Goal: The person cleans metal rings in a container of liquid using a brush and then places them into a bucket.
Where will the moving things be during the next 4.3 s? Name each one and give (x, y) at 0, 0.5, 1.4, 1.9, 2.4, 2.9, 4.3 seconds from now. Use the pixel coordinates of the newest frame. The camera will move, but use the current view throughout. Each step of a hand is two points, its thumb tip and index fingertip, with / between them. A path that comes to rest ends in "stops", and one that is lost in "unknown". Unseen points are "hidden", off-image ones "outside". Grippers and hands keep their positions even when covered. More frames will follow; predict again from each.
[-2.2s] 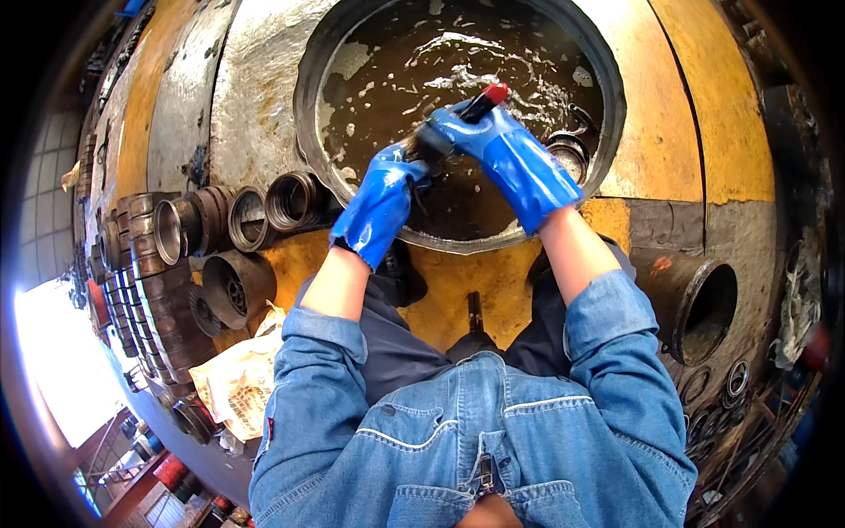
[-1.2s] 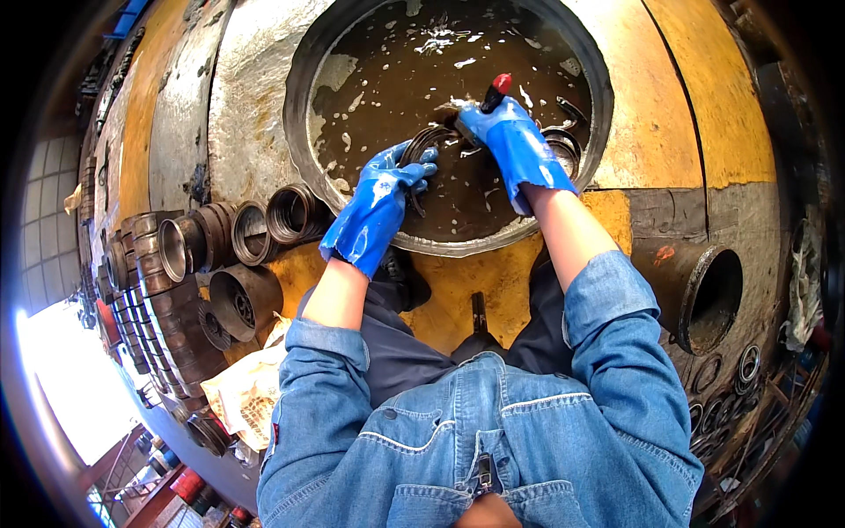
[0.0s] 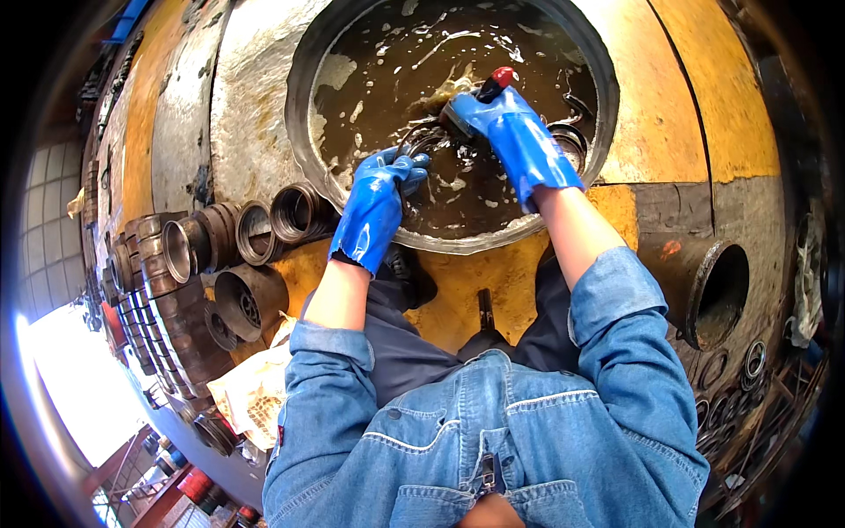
brush with red-tipped black handle: (473, 102) (449, 110) (454, 107) (445, 121) (447, 113) (457, 112) (467, 104)
bunch of thin metal rings: (421, 153) (414, 167) (415, 177) (413, 178) (413, 170) (417, 166) (420, 158)
right hand: (454, 113)/(462, 119) (439, 114)/(444, 127) (428, 110)/(429, 119) (429, 123)/(434, 127) (437, 115)/(446, 124) (447, 111)/(450, 124) (445, 106)/(457, 120)

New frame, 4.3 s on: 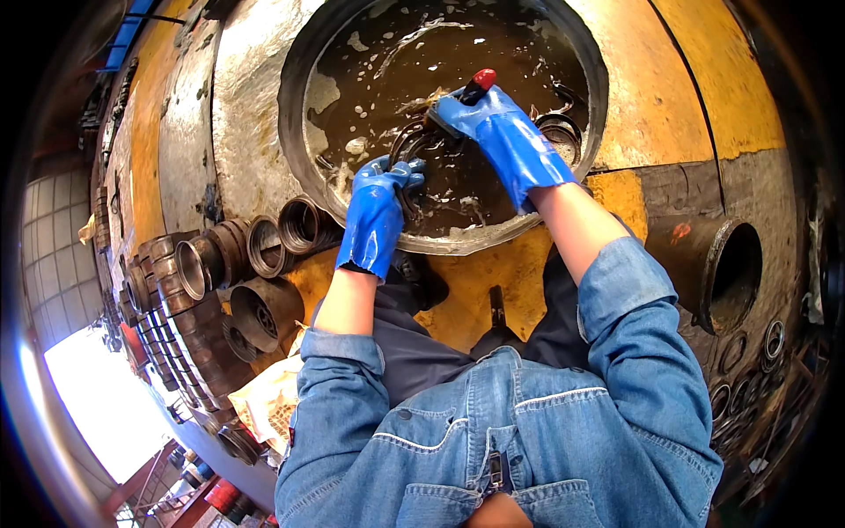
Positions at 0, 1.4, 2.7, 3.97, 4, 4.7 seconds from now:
brush with red-tipped black handle: (457, 103) (446, 104) (476, 90) (461, 100) (466, 102) (469, 88)
right hand: (435, 108)/(449, 120) (426, 110)/(441, 116) (457, 93)/(457, 98) (448, 109)/(458, 114) (453, 108)/(464, 112) (446, 92)/(447, 105)

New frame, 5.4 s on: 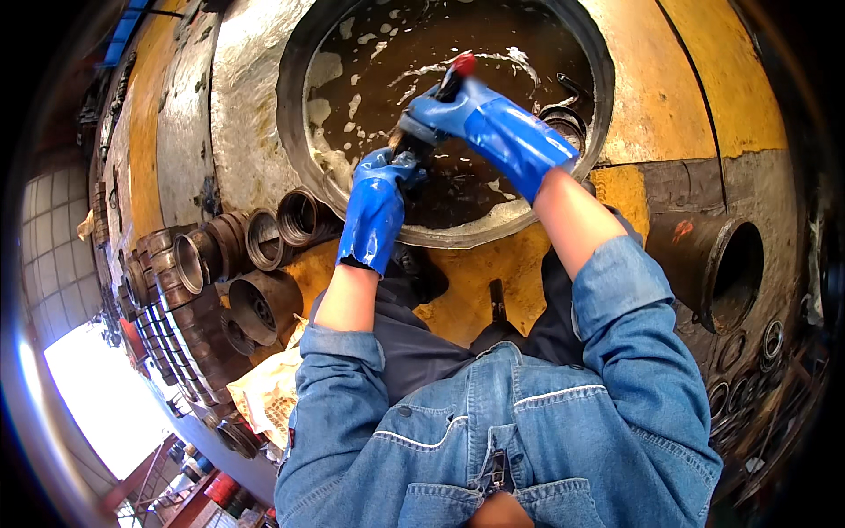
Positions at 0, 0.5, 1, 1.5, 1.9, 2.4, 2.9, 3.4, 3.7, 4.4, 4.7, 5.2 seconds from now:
brush with red-tipped black handle: (434, 102) (491, 75) (448, 88) (421, 113) (446, 92) (469, 90) (517, 69) (431, 111) (464, 86) (491, 79) (514, 72) (450, 97)
bunch of thin metal rings: (411, 161) (429, 140) (411, 162) (407, 174) (407, 161) (421, 151) (433, 108) (414, 170) (414, 155) (429, 155) (431, 136) (412, 153)
left hand: (410, 159)/(417, 148) (430, 141)/(440, 138) (405, 150)/(416, 147) (403, 164)/(411, 154) (405, 163)/(410, 151) (412, 160)/(419, 154) (450, 139)/(452, 131) (412, 160)/(419, 146) (407, 164)/(412, 151) (436, 148)/(445, 153) (436, 135)/(447, 139) (408, 161)/(413, 148)
right hand: (412, 108)/(421, 117) (481, 75)/(494, 90) (429, 95)/(425, 100) (401, 123)/(406, 128) (422, 104)/(435, 113) (459, 97)/(469, 103) (512, 57)/(511, 64) (411, 120)/(418, 125) (451, 91)/(454, 100) (474, 84)/(487, 91) (497, 66)/(513, 79) (433, 104)/(437, 117)

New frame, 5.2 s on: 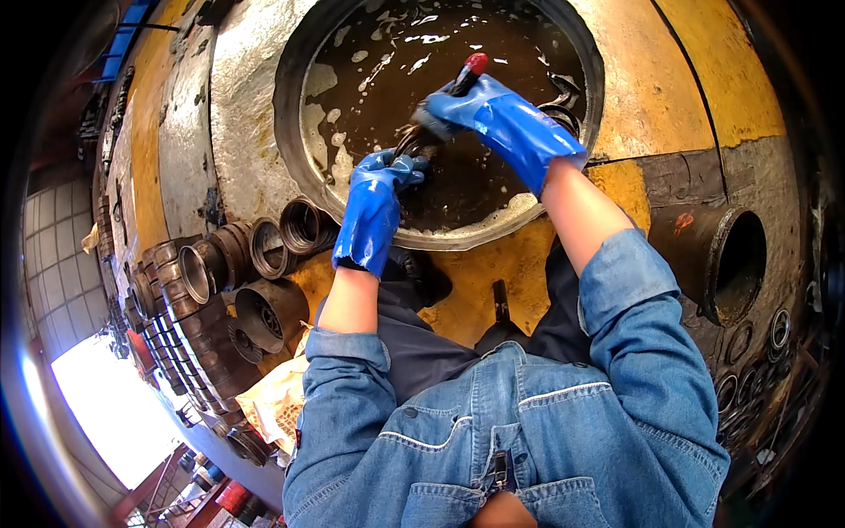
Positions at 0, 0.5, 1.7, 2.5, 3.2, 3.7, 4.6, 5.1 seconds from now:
brush with red-tipped black handle: (448, 99) (463, 97) (465, 93) (494, 74) (443, 102) (450, 98) (459, 87) (441, 100)
bunch of thin metal rings: (412, 156) (421, 150) (418, 148) (428, 139) (410, 161) (413, 159) (413, 157) (409, 167)
left hand: (408, 163)/(413, 151) (407, 162)/(413, 154) (409, 158)/(416, 151) (428, 141)/(439, 139) (408, 165)/(415, 152) (410, 158)/(415, 155) stops
right hand: (430, 107)/(435, 119) (446, 108)/(459, 113) (452, 98)/(459, 112) (479, 79)/(492, 89) (425, 109)/(431, 120) (439, 107)/(450, 114) (437, 91)/(437, 100) (428, 105)/(437, 113)

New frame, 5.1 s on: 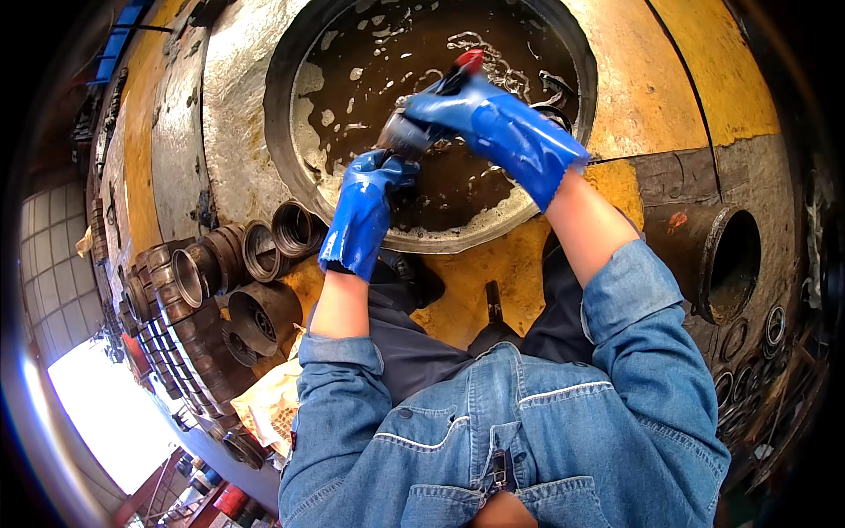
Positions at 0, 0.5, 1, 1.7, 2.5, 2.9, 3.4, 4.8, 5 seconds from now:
brush with red-tipped black handle: (432, 102) (461, 83) (443, 132) (421, 117) (417, 132) (440, 174) (449, 103) (493, 73) (423, 106)
bunch of thin metal rings: (400, 169) (436, 153) (415, 153) (400, 176) (400, 158) (390, 159) (400, 160) (413, 173) (401, 175)
left hand: (401, 160)/(405, 153) (428, 178)/(418, 164) (398, 146)/(398, 135) (382, 141)/(401, 143) (358, 131)/(406, 120) (364, 135)/(396, 131) (402, 164)/(411, 151) (397, 142)/(416, 143) (403, 158)/(409, 150)
right hand: (419, 106)/(428, 114) (454, 89)/(464, 93) (422, 149)/(444, 155) (400, 127)/(409, 132) (396, 134)/(401, 134) (426, 186)/(420, 182) (429, 111)/(440, 122) (472, 74)/(484, 86) (404, 115)/(413, 117)

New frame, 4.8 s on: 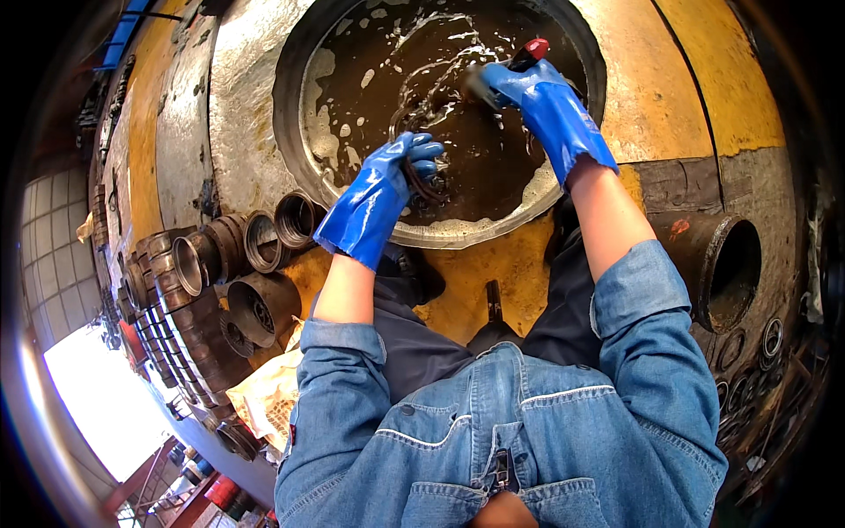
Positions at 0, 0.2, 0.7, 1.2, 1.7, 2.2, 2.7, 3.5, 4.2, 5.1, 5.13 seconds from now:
brush with red-tipped black handle: (506, 73) (435, 101) (423, 117) (479, 90) (486, 77) (451, 90) (479, 92) (432, 110) (473, 101) (435, 111) (433, 112)
bunch of thin metal rings: (421, 168) (409, 169) (407, 178) (429, 144) (415, 158) (405, 153) (425, 160) (401, 164) (419, 146) (411, 173) (408, 170)
left hand: (407, 136)/(425, 138) (412, 152)/(418, 145) (414, 159)/(420, 145) (424, 150)/(439, 146) (407, 146)/(418, 147) (406, 155)/(412, 147) (426, 155)/(439, 156) (406, 158)/(414, 148) (407, 156)/(414, 152) (411, 150)/(421, 148) (410, 150)/(420, 148)
right hand: (485, 72)/(496, 85) (416, 109)/(424, 112) (399, 131)/(408, 131) (465, 93)/(480, 104) (465, 85)/(470, 91) (432, 98)/(439, 107) (460, 98)/(477, 102) (407, 122)/(413, 124) (457, 111)/(471, 112) (416, 121)/(425, 123) (424, 117)/(434, 120)

